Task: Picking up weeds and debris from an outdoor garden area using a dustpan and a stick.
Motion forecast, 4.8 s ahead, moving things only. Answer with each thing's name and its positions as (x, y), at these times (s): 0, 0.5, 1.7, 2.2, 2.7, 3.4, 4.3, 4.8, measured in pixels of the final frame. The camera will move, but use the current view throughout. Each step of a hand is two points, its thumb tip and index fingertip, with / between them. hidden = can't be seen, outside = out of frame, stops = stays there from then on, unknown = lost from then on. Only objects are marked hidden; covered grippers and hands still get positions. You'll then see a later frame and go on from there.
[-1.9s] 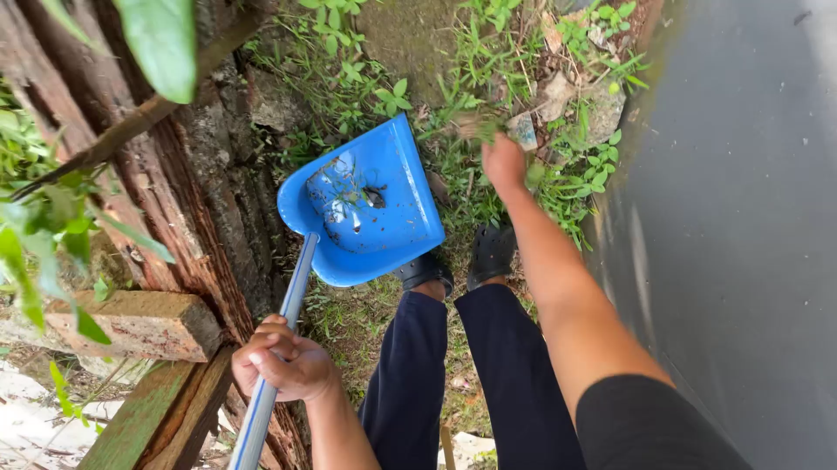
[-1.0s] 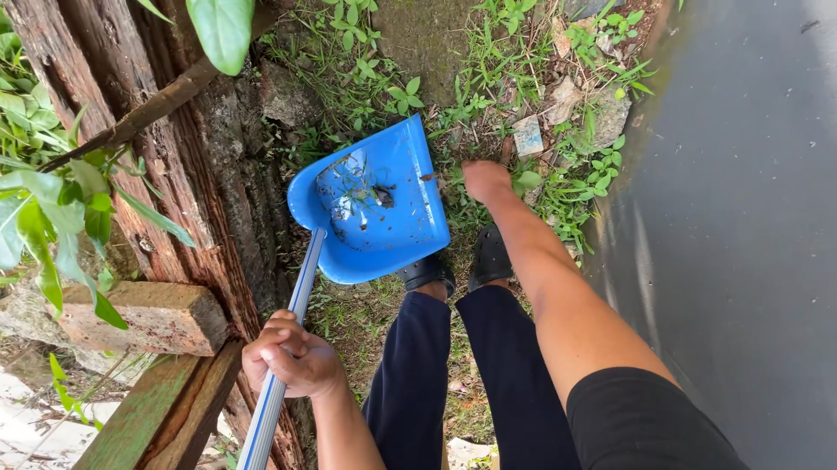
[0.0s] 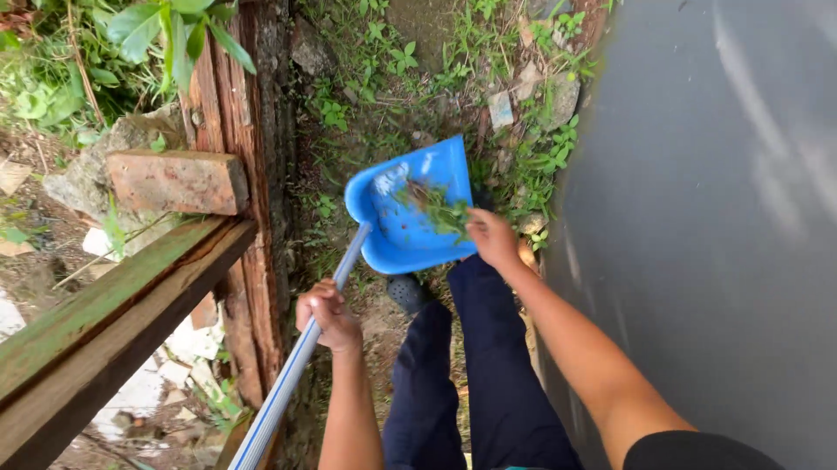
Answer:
blue long-handled dustpan: (411, 209) (425, 282) (414, 262) (401, 266) (387, 267) (366, 262) (365, 253) (363, 255)
clump of weeds with roots: (435, 209) (452, 286) (431, 266) (417, 268) (406, 279) (376, 265) (377, 252) (382, 252)
small tuft of grass and weeds: hidden hidden hidden (437, 167) (326, 204) (337, 161) (347, 177) (352, 191)
left hand: (314, 298)/(328, 299) (366, 324)/(374, 324) (386, 294)/(392, 296) (372, 300)/(378, 301) (348, 308)/(358, 307) (334, 317)/(345, 313) (335, 310)/(347, 306) (338, 310)/(349, 306)
right hand: (467, 226)/(469, 208) (492, 223)/(494, 216) (406, 200)/(412, 178) (429, 174)/(442, 168) (339, 215)/(318, 203) (327, 171)/(312, 148) (343, 192)/(353, 182) (364, 198)/(349, 188)

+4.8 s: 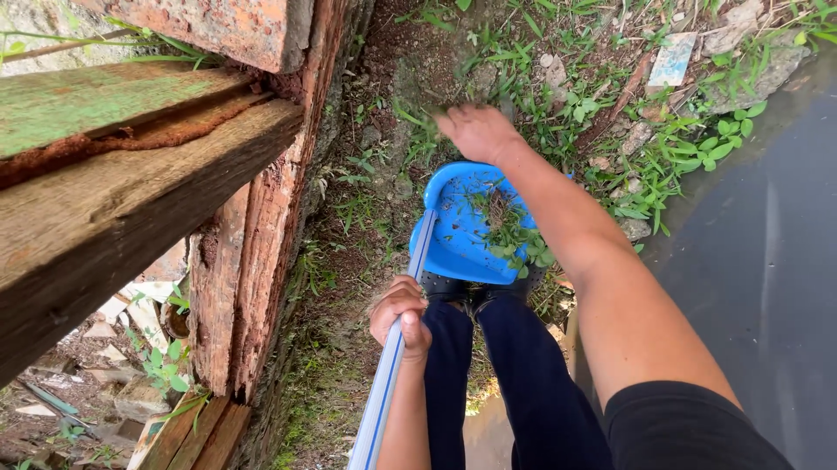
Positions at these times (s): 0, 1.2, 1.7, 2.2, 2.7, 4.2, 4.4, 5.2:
blue long-handled dustpan: (473, 226) (471, 228) (470, 236) (474, 233) (471, 229) (512, 291) (597, 463) hidden
clump of weeds with roots: (510, 231) (486, 244) (491, 245) (506, 238) (505, 235) (561, 300) (676, 463) hidden
small tuft of grass and weeds: (438, 115) (418, 115) (437, 103) (447, 115) (456, 127) (653, 415) outside hidden
left hand: (412, 313)/(422, 303) (412, 317)/(421, 305) (413, 320)/(422, 309) (414, 320)/(424, 310) (416, 316)/(424, 307) (347, 333)/(368, 337) outside unknown
right hand: (453, 130)/(436, 109) (412, 143)/(437, 109) (430, 128)/(453, 108) (503, 69)/(514, 24) (478, 131)/(468, 118) (641, 418)/(637, 409) outside unknown

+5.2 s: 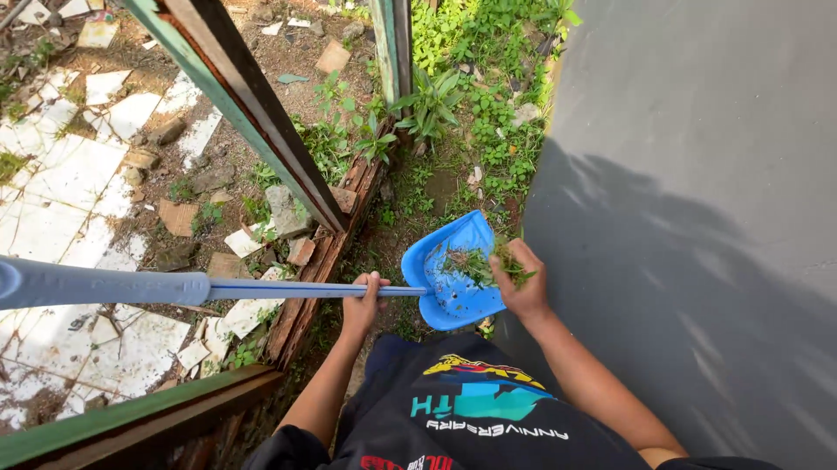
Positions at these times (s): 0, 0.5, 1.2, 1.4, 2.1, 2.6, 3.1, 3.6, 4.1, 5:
blue long-handled dustpan: (455, 272) (431, 285) (317, 321) (295, 320) (245, 323) (163, 317) (158, 200) (115, 227) (116, 328) (299, 308)
clump of weeds with roots: (467, 265) (459, 277) (326, 304) (297, 298) (232, 297) (147, 298) hidden hidden hidden hidden
small tuft of grass and weeds: (511, 265) (436, 315) (327, 348) (311, 340) (258, 326) (189, 325) hidden hidden hidden hidden
left hand: (375, 274)/(383, 288) (347, 289)/(356, 305) (282, 349)/(274, 350) (276, 355)/(266, 352) (289, 324)/(277, 319) (290, 321)/(248, 319) (319, 368)/(304, 360) (311, 366)/(299, 358) (300, 358)/(283, 346) (381, 347)/(380, 336)
right hand: (492, 258)/(501, 261) (471, 292)/(472, 259) (405, 277)/(399, 263) (364, 284)/(357, 269) (238, 391)/(181, 329) (290, 291)/(286, 282) (323, 184)/(337, 181) (338, 192)/(350, 186) (383, 242)/(391, 231) (517, 356)/(524, 347)

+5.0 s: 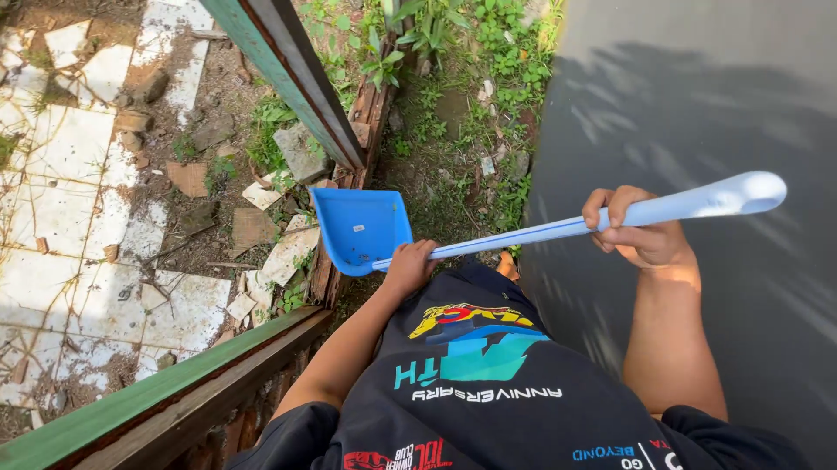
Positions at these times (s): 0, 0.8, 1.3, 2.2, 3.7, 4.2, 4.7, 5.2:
blue long-handled dustpan: (362, 230) (510, 171) (518, 145) outside outside (485, 1) stops
left hand: (439, 262)/(437, 252) (492, 198)/(499, 183) (499, 172)/(506, 158) (478, 21)/(477, 12) outside stops
right hand: (610, 236)/(618, 225) (561, 199)/(560, 169) (560, 184)/(551, 158) (590, 77)/(586, 73) (498, 46)/(498, 46) (504, 59)/(504, 49) (499, 52)/(490, 45) (507, 49)/(504, 50)

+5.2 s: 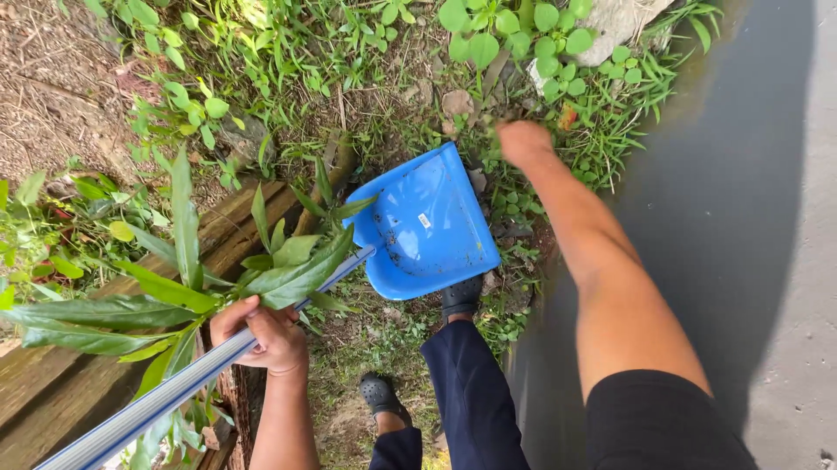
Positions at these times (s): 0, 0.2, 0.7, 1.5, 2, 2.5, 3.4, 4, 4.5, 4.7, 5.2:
blue long-handled dustpan: (420, 223) (421, 224) (409, 224) (410, 227) (417, 226) (427, 221) (425, 230) (429, 237) (431, 250) (433, 243) (430, 243)
bunch of broad-leaved weeds: (510, 119) (502, 86) (483, 94) (480, 135) (538, 100) (548, 116) (528, 153) (568, 174) (542, 226) (559, 188) (525, 215)
right hand: (520, 133)/(517, 123) (514, 93)/(511, 84) (485, 98)/(485, 92) (473, 151)/(471, 146) (551, 113)/(548, 114) (526, 124)/(528, 115) (539, 157)/(540, 149) (578, 170)/(592, 169) (522, 239)/(525, 233) (559, 185)/(567, 173) (529, 234)/(533, 232)

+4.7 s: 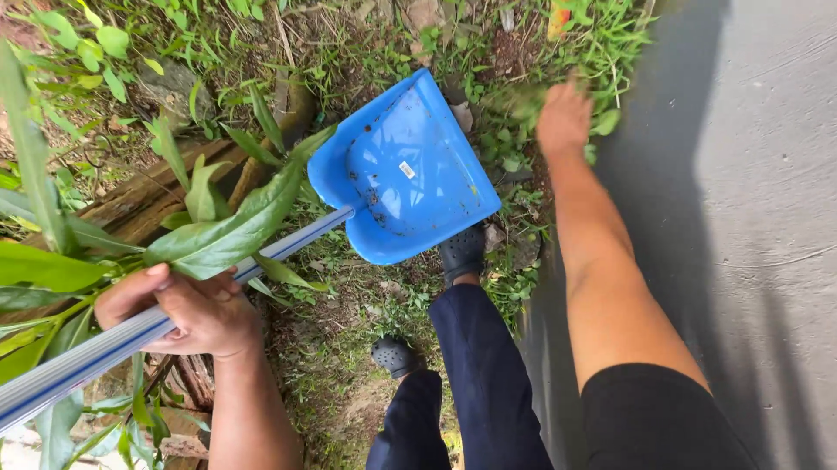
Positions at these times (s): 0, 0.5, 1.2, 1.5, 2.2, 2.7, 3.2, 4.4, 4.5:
blue long-handled dustpan: (405, 170) (402, 170) (409, 162) (414, 169) (359, 278) outside outside outside outside
bunch of broad-leaved weeds: (556, 111) (520, 156) (523, 180) (552, 138) (518, 303) outside outside outside outside
left hand: (159, 268)/(145, 274) (160, 281)/(154, 283) (155, 279)/(144, 284) (153, 281)/(137, 287) (189, 304)/(187, 289) outside outside outside outside
right hand: (556, 107)/(563, 91) (527, 177)/(531, 174) (507, 195)/(509, 195) (543, 145)/(550, 131) (523, 290)/(531, 295) outside outside outside outside

